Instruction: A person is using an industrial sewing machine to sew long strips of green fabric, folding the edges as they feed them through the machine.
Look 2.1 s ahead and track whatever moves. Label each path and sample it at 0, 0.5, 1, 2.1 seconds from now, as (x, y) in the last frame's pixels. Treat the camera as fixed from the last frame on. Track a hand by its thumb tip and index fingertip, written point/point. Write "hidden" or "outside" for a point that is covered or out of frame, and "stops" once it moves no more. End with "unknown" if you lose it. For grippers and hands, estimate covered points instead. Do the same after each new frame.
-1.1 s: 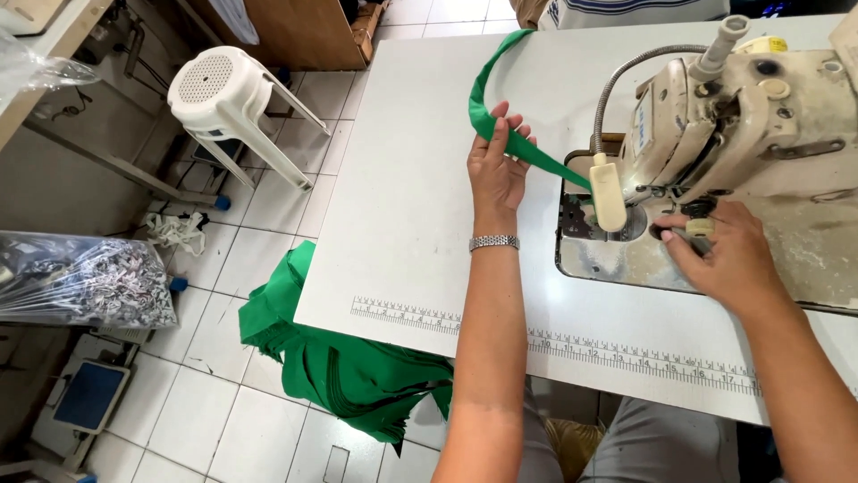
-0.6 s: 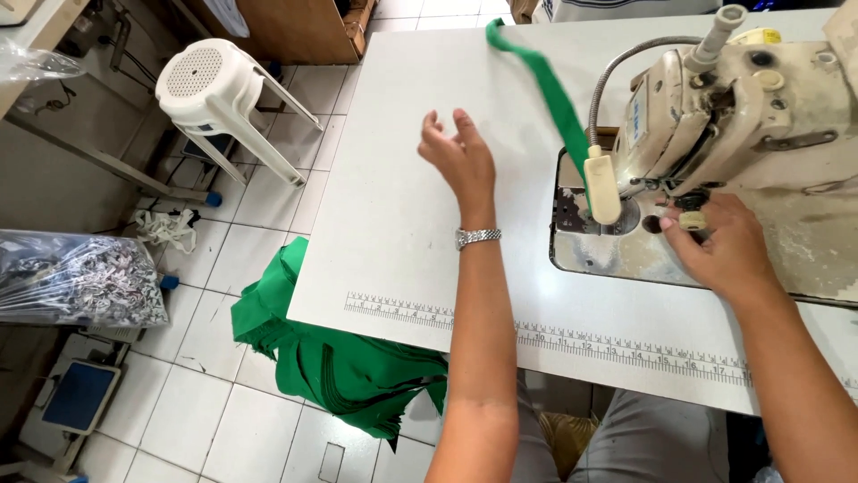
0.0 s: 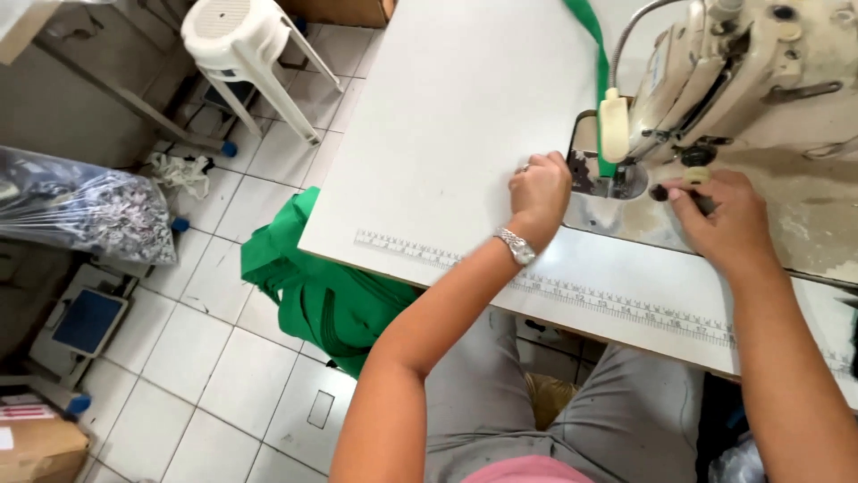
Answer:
left hand: (537, 173)/(544, 177) (538, 181)/(548, 185) (551, 218)/(544, 214) (475, 346)/(474, 332)
right hand: (676, 193)/(669, 181) (684, 189)/(672, 181) (680, 186)/(670, 183) (754, 399)/(725, 360)

